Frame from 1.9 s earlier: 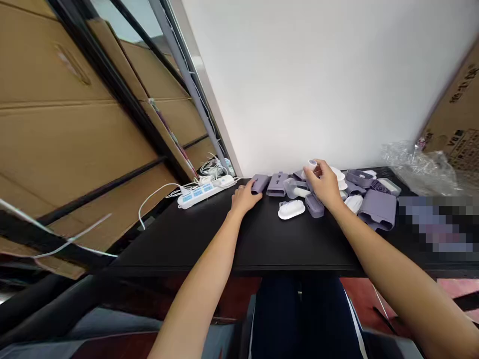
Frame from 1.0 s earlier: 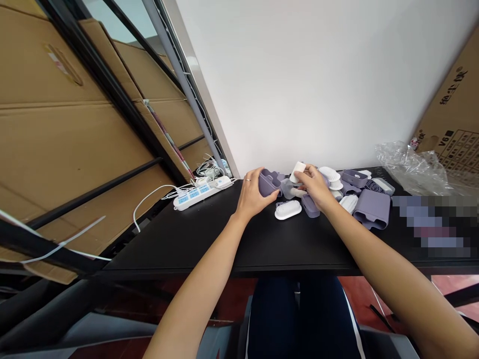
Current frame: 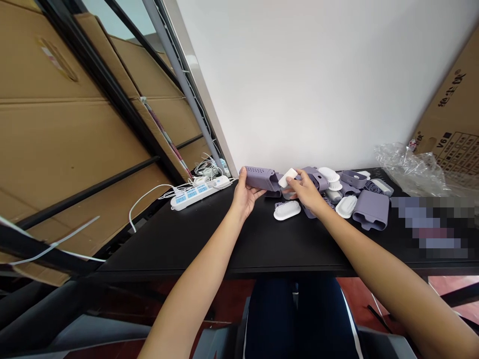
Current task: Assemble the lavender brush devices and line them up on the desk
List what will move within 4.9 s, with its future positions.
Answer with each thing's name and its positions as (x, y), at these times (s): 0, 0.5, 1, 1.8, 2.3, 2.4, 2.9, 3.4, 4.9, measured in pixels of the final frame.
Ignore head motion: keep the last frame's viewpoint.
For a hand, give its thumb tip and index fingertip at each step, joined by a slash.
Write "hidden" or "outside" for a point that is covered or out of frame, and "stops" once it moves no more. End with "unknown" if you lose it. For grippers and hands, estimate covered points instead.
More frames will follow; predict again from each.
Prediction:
right hand: (286, 177)/(288, 172) (284, 184)/(285, 174) (282, 189)/(280, 173) (284, 183)/(284, 170) (283, 187)/(281, 173) (282, 188)/(280, 173) (281, 188)/(279, 172) (283, 188)/(282, 166) (293, 177)/(300, 174)

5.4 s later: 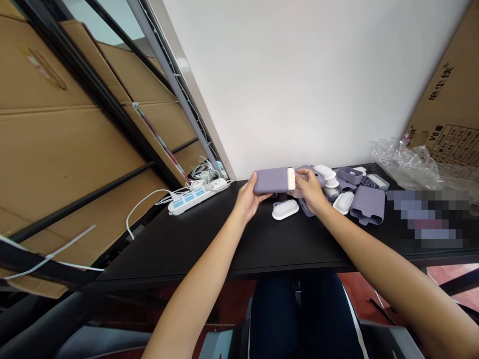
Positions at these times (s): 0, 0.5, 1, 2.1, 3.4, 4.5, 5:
lavender perforated brush body: (272, 181) (273, 182) (272, 182) (250, 183) (247, 186) (257, 190) (270, 199)
small white roller insert: (291, 178) (293, 183) (292, 182) (262, 200) (251, 203) (258, 209) hidden
clear plastic cap: (302, 179) (301, 183) (294, 182) (262, 202) (251, 205) (258, 211) (271, 221)
white oval brush head: (285, 209) (285, 209) (285, 209) (285, 209) (283, 206) (295, 186) (284, 187)
left hand: (255, 172)/(261, 176) (258, 173)/(264, 178) (257, 172)/(263, 177) (245, 168)/(243, 169) (241, 174)/(252, 177) (251, 173)/(265, 176) (268, 181)/(271, 173)
right hand: (293, 174)/(296, 171) (301, 171)/(296, 168) (291, 171)/(291, 168) (283, 179)/(285, 182) (281, 213)/(275, 200) (295, 173)/(288, 180) (280, 182)/(279, 180)

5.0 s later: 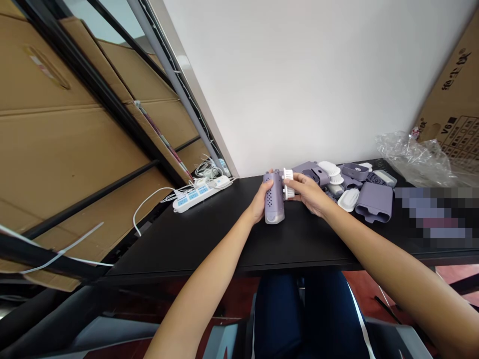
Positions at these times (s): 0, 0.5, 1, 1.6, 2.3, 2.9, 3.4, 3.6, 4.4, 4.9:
left hand: (271, 178)/(274, 170) (271, 178)/(271, 169) (273, 179)/(274, 170) (277, 178)/(284, 176) (281, 179)/(287, 176) (282, 181)/(282, 169) (277, 179)/(276, 168) stops
right hand: (284, 179)/(282, 177) (280, 184)/(279, 178) (281, 187)/(280, 176) (283, 187)/(281, 176) (288, 183)/(285, 179) (287, 183)/(284, 180) (281, 185)/(283, 178) (280, 189)/(282, 175) (281, 191)/(283, 177) (282, 194)/(283, 177)

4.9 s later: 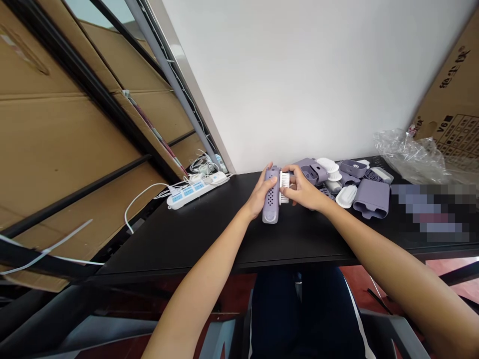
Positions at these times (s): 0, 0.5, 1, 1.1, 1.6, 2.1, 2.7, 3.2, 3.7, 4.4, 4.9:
right hand: (280, 191)/(281, 174) (279, 190)/(282, 172) (279, 186)/(282, 173) (278, 185)/(281, 177) (281, 181)/(282, 175) (280, 184)/(281, 178) stops

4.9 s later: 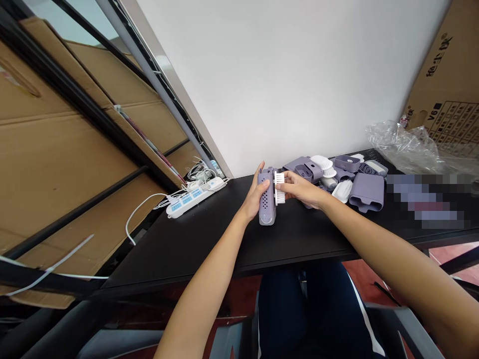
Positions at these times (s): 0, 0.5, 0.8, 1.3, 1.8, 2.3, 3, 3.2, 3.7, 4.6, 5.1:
lavender perforated brush body: (266, 195) (263, 194) (260, 194) (254, 192) (256, 191) (254, 190) (263, 192) stops
small white roller insert: hidden hidden (263, 218) (252, 217) (256, 215) (254, 213) (266, 216) hidden hidden hidden hidden
clear plastic cap: (267, 219) (263, 219) (261, 219) (252, 218) (255, 216) (254, 214) (265, 217) stops
white oval brush head: (279, 187) (280, 187) (286, 179) (288, 181) (286, 176) (282, 181) (282, 183) (281, 186) (280, 187) (279, 190) (276, 187)
right hand: (274, 186)/(276, 181) (275, 185)/(277, 179) (286, 174)/(280, 173) (290, 171)/(279, 178) (288, 169)/(277, 171) (282, 190)/(274, 169) (278, 178)/(278, 174) (276, 181)/(276, 179) (275, 182)/(276, 179) (273, 188)/(275, 177) (281, 176)/(279, 173)

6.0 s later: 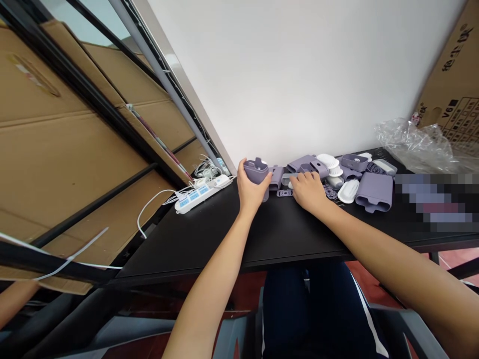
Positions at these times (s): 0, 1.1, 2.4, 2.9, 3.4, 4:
lavender perforated brush body: (256, 174) (241, 190) (235, 195) (230, 197) stops
clear plastic cap: hidden (239, 208) (249, 195) (251, 192) hidden hidden
flat lavender slotted plate: (284, 193) (284, 193) (270, 213) (272, 206) (272, 176) (275, 176)
small lavender slotted clip: hidden hidden (313, 187) (313, 187) (313, 182) (313, 175)
left hand: (270, 175)/(247, 159) (249, 183)/(227, 172) (221, 181)/(222, 180) (235, 172)/(235, 166) (276, 177)/(272, 174) (273, 178)/(273, 168)
right hand: (296, 187)/(293, 183) (310, 172)/(313, 178) (276, 215)/(281, 206) (282, 204)/(284, 203) unknown

